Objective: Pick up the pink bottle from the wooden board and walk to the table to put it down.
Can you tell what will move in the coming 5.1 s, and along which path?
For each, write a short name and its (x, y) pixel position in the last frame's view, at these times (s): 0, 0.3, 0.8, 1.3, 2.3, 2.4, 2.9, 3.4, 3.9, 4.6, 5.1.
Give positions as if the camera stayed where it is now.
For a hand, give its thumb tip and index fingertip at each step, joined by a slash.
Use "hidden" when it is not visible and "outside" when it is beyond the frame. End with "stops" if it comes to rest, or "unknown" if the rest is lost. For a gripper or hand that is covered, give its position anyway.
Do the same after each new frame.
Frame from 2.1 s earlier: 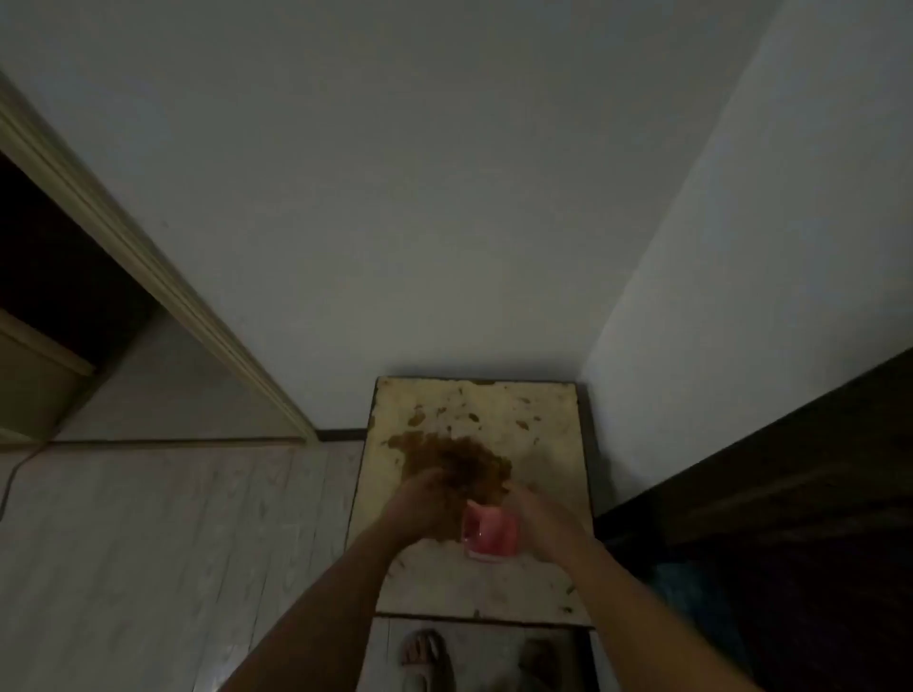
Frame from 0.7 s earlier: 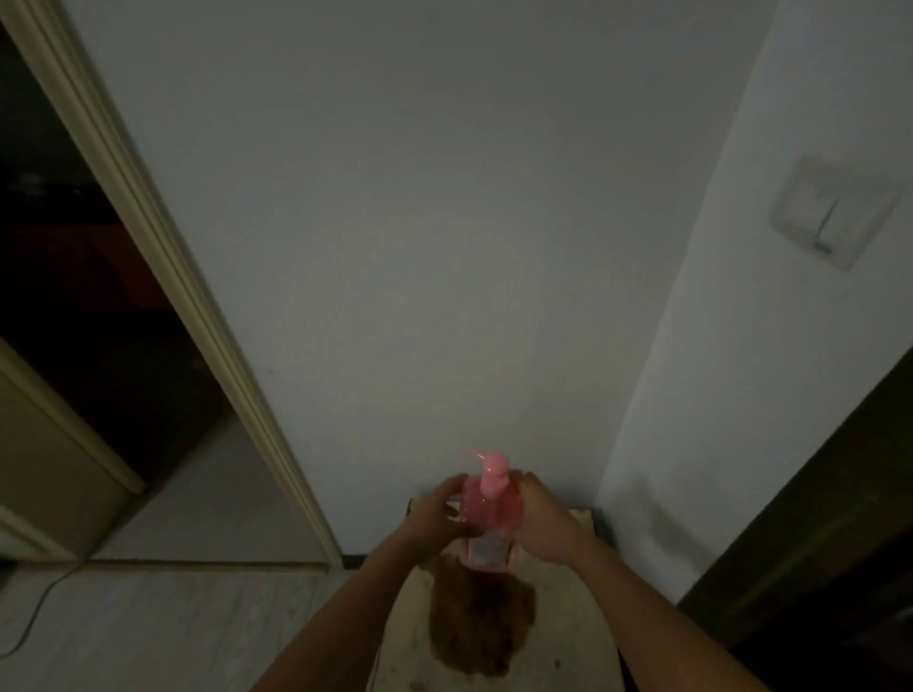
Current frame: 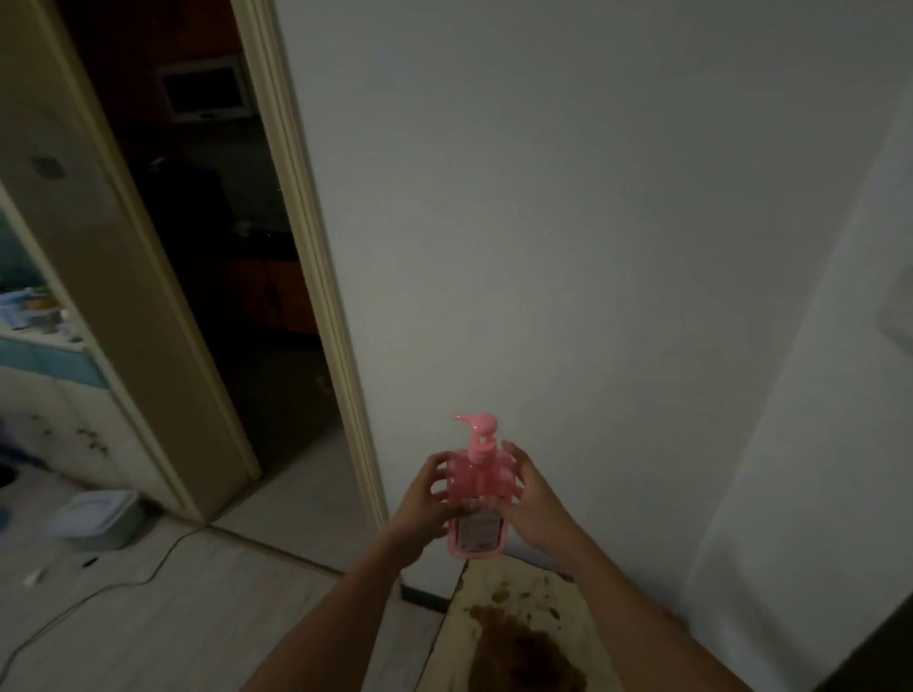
pink pump bottle: (479, 495) (402, 484) (207, 473) outside outside outside outside outside outside outside outside
left hand: (479, 499)/(463, 461) (401, 483)/(381, 441) (207, 472)/(188, 436) outside outside outside outside outside outside outside outside
right hand: (478, 498)/(493, 449) (398, 476)/(408, 443) (199, 467)/(209, 436) outside outside outside outside outside outside outside outside

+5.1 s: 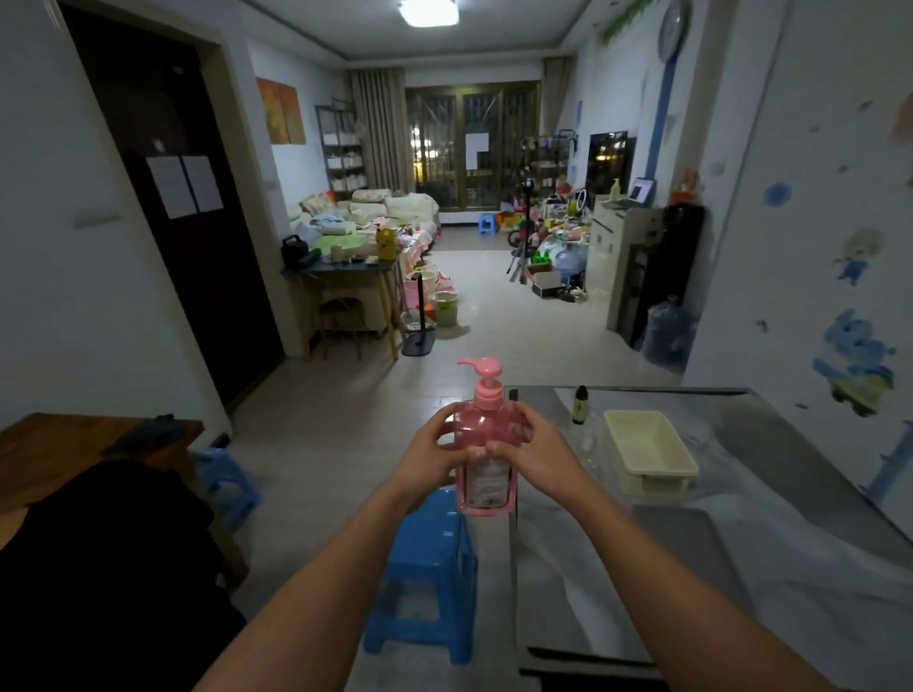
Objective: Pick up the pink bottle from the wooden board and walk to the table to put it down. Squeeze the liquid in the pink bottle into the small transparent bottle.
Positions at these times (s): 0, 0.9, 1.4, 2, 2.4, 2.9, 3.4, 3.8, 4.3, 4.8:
pink pump bottle: (486, 449) (533, 386) (597, 453) (598, 499) (604, 507) (615, 511) stops
left hand: (486, 449)/(473, 405) (519, 374)/(530, 353) (578, 428)/(593, 416) (591, 472)/(607, 467) (593, 475)/(608, 475) (607, 417)/(629, 410) (688, 349)/(707, 354) (707, 343)/(736, 350) (677, 373)/(705, 375) (603, 422)/(606, 422)
right hand: (484, 444)/(495, 404) (518, 370)/(537, 351) (576, 425)/(607, 425) (573, 454)/(604, 474) (578, 475)/(610, 482) (637, 463)/(677, 467) (697, 352)/(741, 358) (719, 352)/(762, 360) (679, 376)/(723, 387) (640, 427)/(631, 448)

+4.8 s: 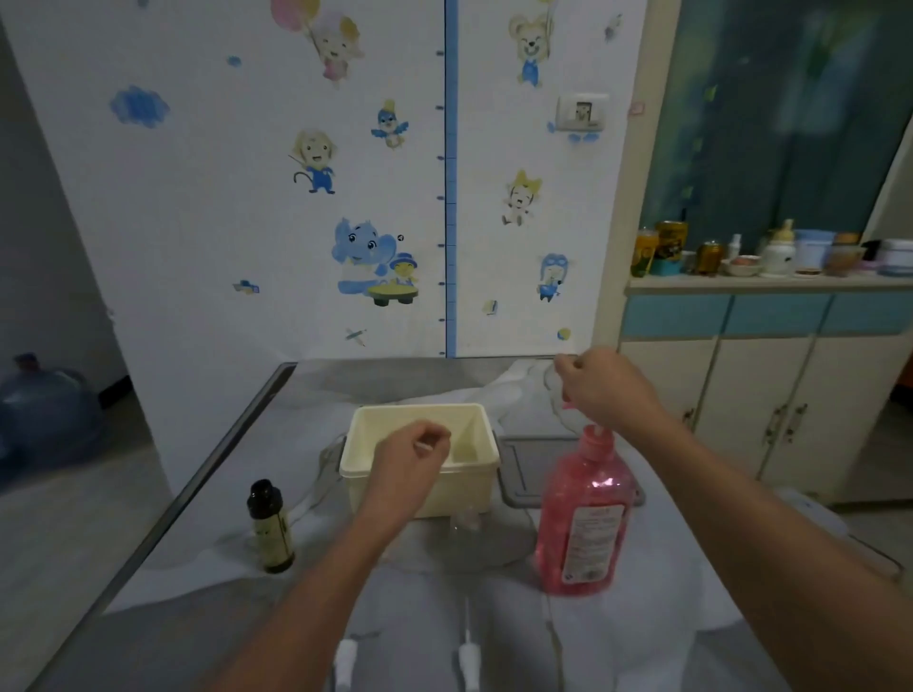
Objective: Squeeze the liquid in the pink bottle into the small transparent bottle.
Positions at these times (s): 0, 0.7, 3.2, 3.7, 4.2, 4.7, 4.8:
small transparent bottle: (465, 532) (481, 473) (538, 439) (538, 434) (538, 427) stops
left hand: (446, 445)/(450, 439) (503, 482)/(497, 465) (559, 454)/(548, 419) (562, 450)/(553, 417) (564, 443)/(556, 410) stops
right hand: (562, 356)/(571, 394) (580, 368)/(560, 411) (573, 415)/(563, 430) (563, 418)/(558, 425) (554, 424)/(555, 415) (574, 400)/(557, 411) (574, 402)/(557, 413)

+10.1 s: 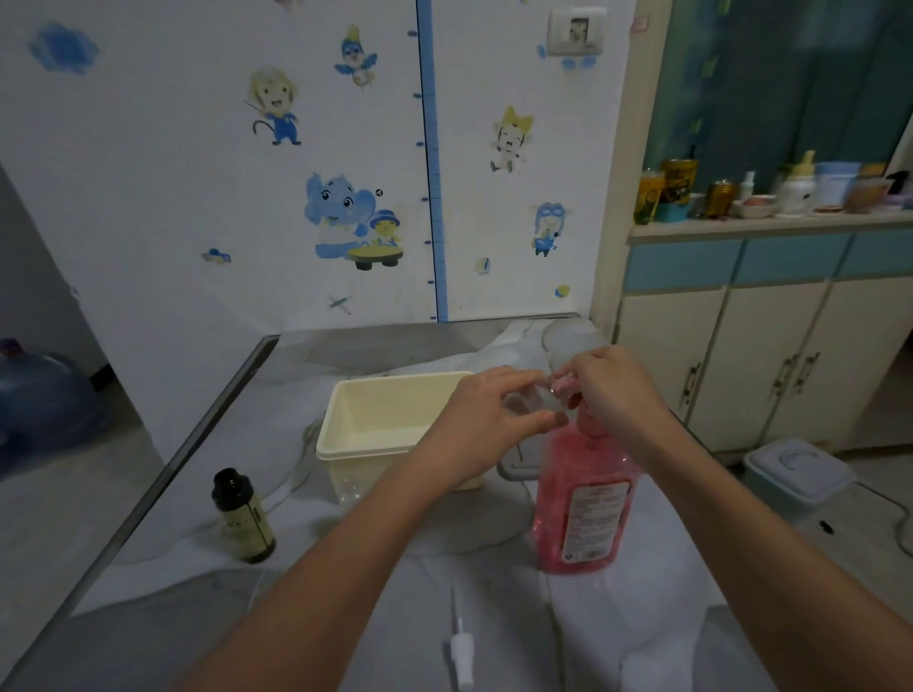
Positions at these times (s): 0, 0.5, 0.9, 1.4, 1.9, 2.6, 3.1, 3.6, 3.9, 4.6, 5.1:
right hand: (568, 366)/(547, 381) (572, 371)/(549, 387) (572, 375)/(548, 389) (572, 367)/(549, 381) (570, 368)/(549, 378) (570, 365)/(549, 381) (570, 363)/(551, 379) (570, 366)/(551, 385) (572, 369)/(552, 388) (573, 370)/(550, 388) (566, 386)/(548, 392)

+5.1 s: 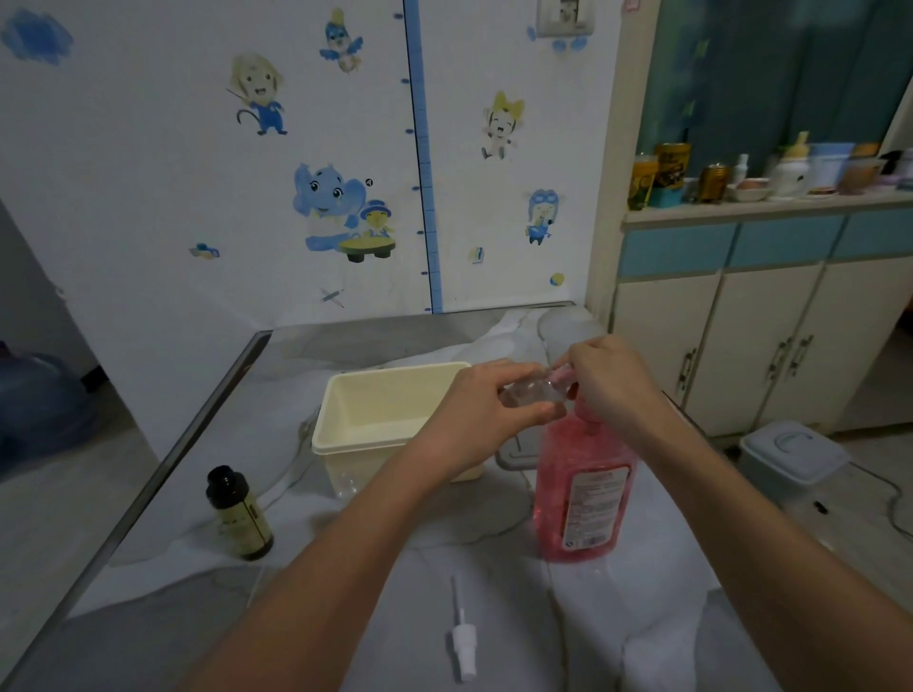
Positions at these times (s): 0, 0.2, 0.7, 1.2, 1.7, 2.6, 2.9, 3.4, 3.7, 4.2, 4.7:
right hand: (564, 373)/(546, 380) (573, 365)/(550, 383) (572, 360)/(551, 378) (569, 363)/(549, 372) (575, 348)/(553, 365) (572, 358)/(551, 378) (572, 350)/(551, 367) (574, 351)/(551, 369) (572, 354)/(551, 373) (570, 350)/(551, 366) (575, 349)/(560, 362)

